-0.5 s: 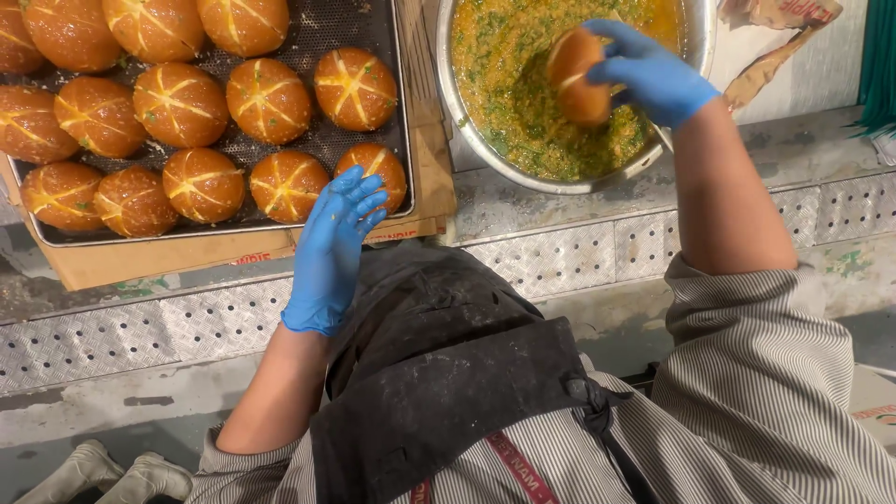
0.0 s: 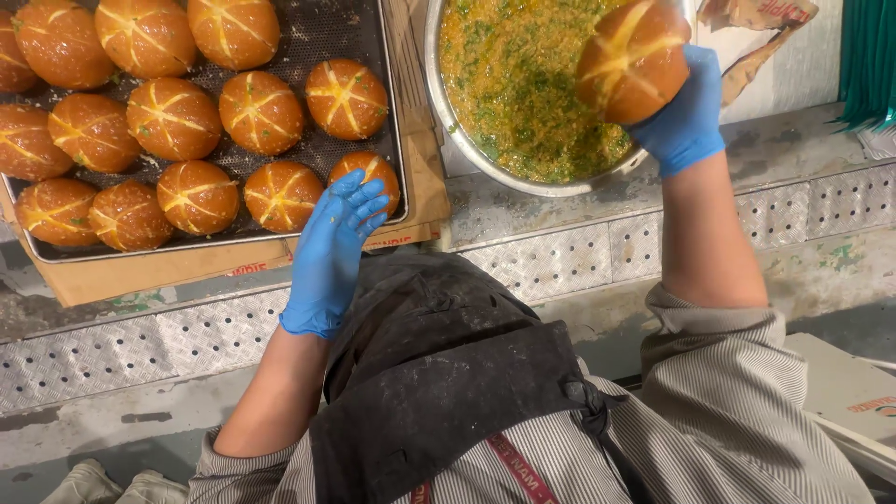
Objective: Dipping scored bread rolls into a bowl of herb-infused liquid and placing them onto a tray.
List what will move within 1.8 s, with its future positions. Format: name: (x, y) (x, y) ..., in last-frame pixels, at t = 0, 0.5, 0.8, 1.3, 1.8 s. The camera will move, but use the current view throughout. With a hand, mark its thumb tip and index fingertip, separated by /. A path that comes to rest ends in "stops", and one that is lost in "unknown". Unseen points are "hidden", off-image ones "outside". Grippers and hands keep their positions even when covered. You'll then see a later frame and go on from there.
scored bread roll: (633, 60) (619, 34) (436, 11) (390, 1) outside
left hand: (337, 200)/(357, 176) (305, 208)/(331, 183) (258, 220)/(290, 190) (105, 239)/(140, 211) (99, 214)/(123, 210)
right hand: (682, 43)/(638, 11) (659, 26)/outside outside outside (496, 112)/(492, 123)

